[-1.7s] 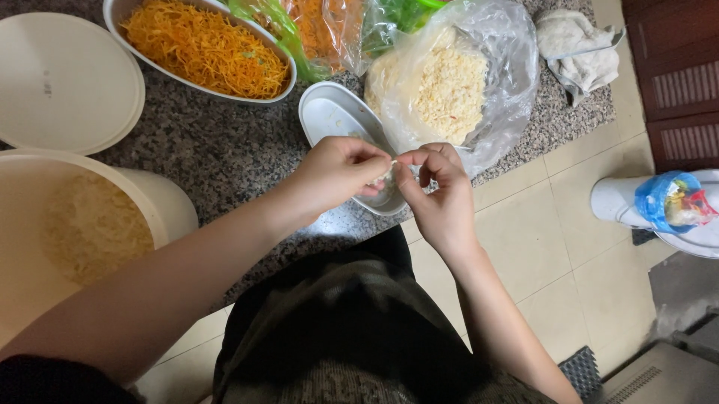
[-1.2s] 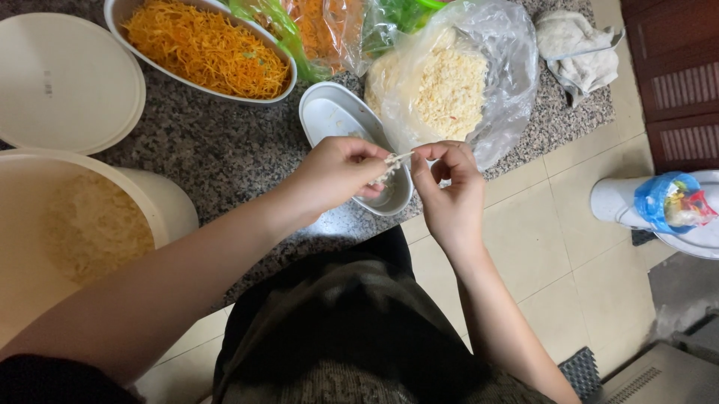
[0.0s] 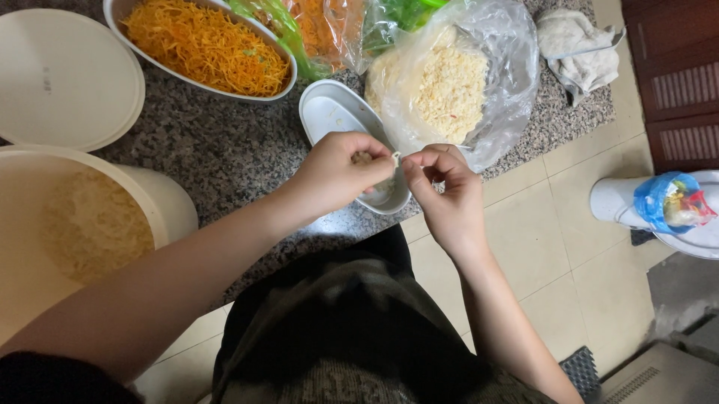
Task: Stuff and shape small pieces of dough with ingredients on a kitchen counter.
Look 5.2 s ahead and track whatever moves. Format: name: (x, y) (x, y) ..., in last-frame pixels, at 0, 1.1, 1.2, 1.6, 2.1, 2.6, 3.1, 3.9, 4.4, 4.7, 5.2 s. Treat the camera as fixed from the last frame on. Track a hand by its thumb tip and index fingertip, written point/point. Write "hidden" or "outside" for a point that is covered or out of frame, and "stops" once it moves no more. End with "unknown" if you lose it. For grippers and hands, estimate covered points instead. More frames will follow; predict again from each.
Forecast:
small clump of pale shredded food: (394, 158) (392, 165) (394, 165) (392, 163) (392, 163) (374, 164) (379, 164) (372, 159) (377, 164) (386, 164) (381, 160)
left hand: (396, 165)/(393, 163) (396, 168)/(391, 166) (395, 166)/(391, 163) (392, 164)/(388, 162) (389, 162)/(388, 160) (370, 148)/(384, 135) (383, 172)/(384, 140) (376, 168)/(383, 144) stops
right hand: (408, 164)/(406, 163) (398, 172)/(400, 175) (401, 172)/(397, 176) (399, 169)/(393, 170) (399, 170)/(398, 172) (400, 169)/(400, 165) (394, 173)/(395, 170) (414, 167)/(414, 164) (388, 170)/(392, 157) (397, 168)/(396, 161) (405, 170)/(402, 157)

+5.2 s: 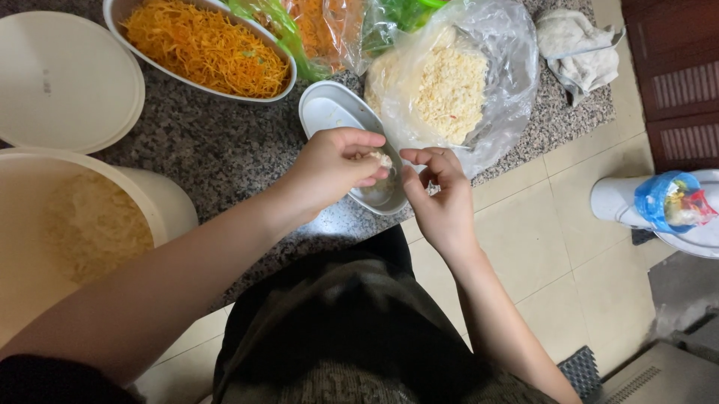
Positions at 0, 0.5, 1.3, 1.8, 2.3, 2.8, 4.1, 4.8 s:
small clump of pale shredded food: (381, 159) (385, 159) (376, 155) (394, 159) (392, 164) (393, 165) stops
left hand: (380, 163)/(386, 141) (376, 161)/(386, 145) (377, 163)/(385, 148) (398, 165)/(392, 167) (393, 168)/(387, 164) (395, 166)/(391, 165) stops
right hand: (405, 169)/(402, 157) (408, 168)/(407, 165) (400, 169)/(400, 166) (408, 161)/(402, 159) (398, 171)/(398, 168) stops

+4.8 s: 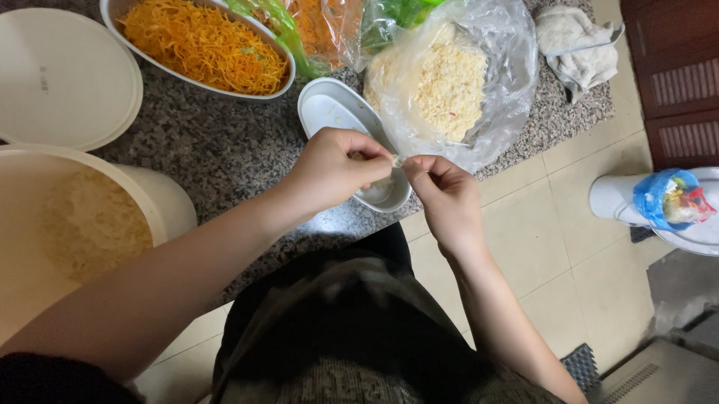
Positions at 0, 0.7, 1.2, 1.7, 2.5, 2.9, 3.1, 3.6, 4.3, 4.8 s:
small clump of pale shredded food: (397, 160) (394, 163) (387, 155) (366, 157) (383, 165) (386, 162) (381, 165) (377, 160) (380, 164) (394, 156)
left hand: (392, 164)/(392, 160) (395, 166)/(391, 163) (382, 139)/(380, 137) (380, 126)/(379, 141) (378, 166)/(384, 140) (374, 163)/(383, 137) (374, 162)/(383, 137) (377, 161)/(386, 135) (378, 170)/(389, 139) (397, 162)/(392, 158)
right hand: (405, 163)/(398, 166) (398, 166)/(396, 171) (406, 164)/(396, 163) (391, 170)/(397, 164) (394, 165)/(393, 158) (406, 164)/(404, 158) (406, 168)/(404, 155) (386, 168)/(388, 163) (387, 168)/(388, 166) (399, 160)/(392, 163)

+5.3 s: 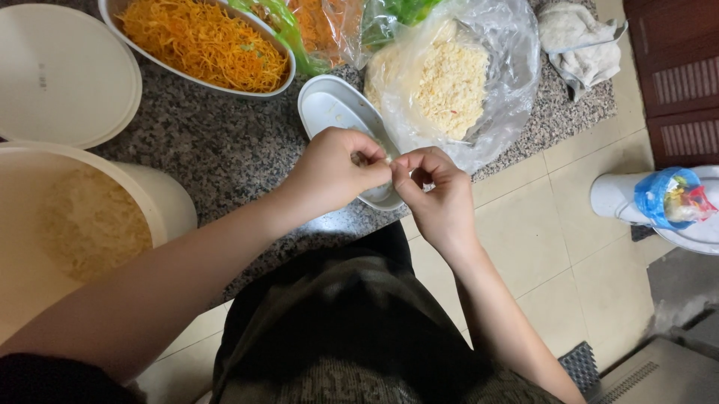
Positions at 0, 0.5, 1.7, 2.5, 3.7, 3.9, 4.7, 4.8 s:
small clump of pale shredded food: (389, 159) (393, 157) (378, 171) (383, 161) (393, 153) stops
left hand: (391, 164)/(387, 162) (387, 162)/(386, 161) (381, 154)/(387, 135) (376, 161)/(388, 133) (379, 154)/(386, 148) (387, 155)/(390, 153) (394, 164)/(394, 160) (392, 158)/(391, 154)
right hand: (395, 168)/(395, 169) (410, 162)/(405, 165) (387, 167)/(388, 167) (393, 161)/(390, 163) (406, 160)/(402, 159) stops

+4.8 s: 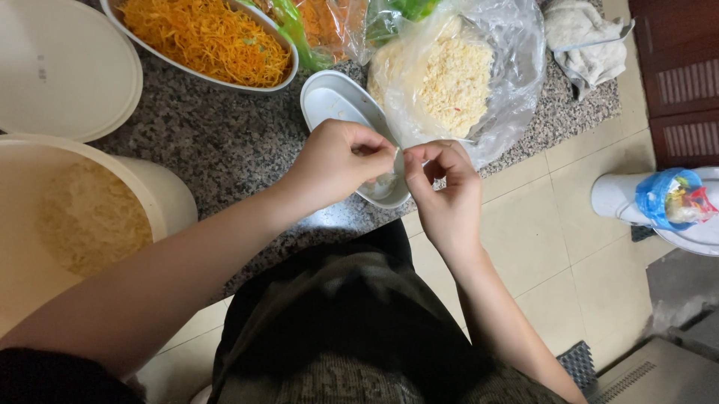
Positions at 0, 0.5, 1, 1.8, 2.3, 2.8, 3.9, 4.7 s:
small clump of pale shredded food: (397, 154) (395, 156) (392, 150) (372, 161) (382, 157) (397, 148) (391, 158) (387, 152)
left hand: (394, 155)/(393, 152) (397, 159)/(393, 153) (388, 140)/(392, 149) (366, 133)/(383, 122) (374, 150)/(382, 121) (395, 152)/(391, 153) (395, 160)/(390, 156) (386, 156)/(387, 151)
right hand: (408, 155)/(407, 155) (401, 161)/(400, 164) (409, 163)/(410, 160) (383, 164)/(386, 164) (395, 158)/(396, 158) (404, 151)/(408, 151) (392, 168)/(396, 166) (390, 162)/(391, 159)

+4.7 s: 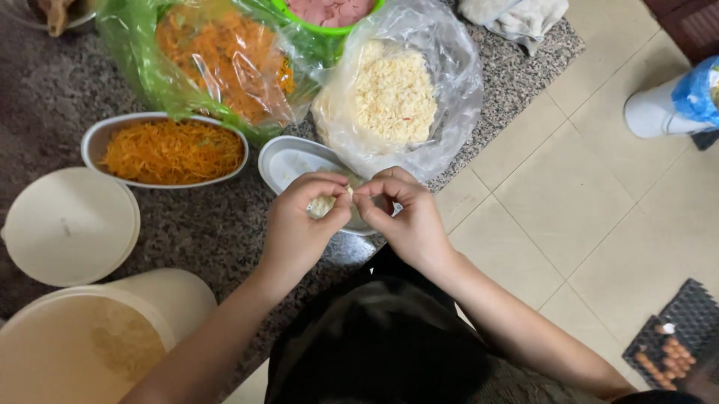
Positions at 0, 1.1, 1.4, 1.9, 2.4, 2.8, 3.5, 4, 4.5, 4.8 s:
left hand: (348, 198)/(348, 193) (331, 174)/(333, 167) (337, 171)/(341, 160) (335, 170)/(344, 172) (338, 175)/(332, 146) (338, 171)/(336, 144) (347, 172)/(345, 148) (349, 168)/(342, 153) (344, 165)/(339, 152) (362, 178)/(367, 170)
right hand: (355, 201)/(356, 197) (396, 170)/(394, 168) (384, 178)/(381, 173) (388, 178)/(382, 181) (391, 177)/(381, 165) (426, 155)/(425, 143) (405, 164)/(399, 160) (415, 145)/(418, 146) (414, 144)/(418, 146) (410, 164)/(410, 173)

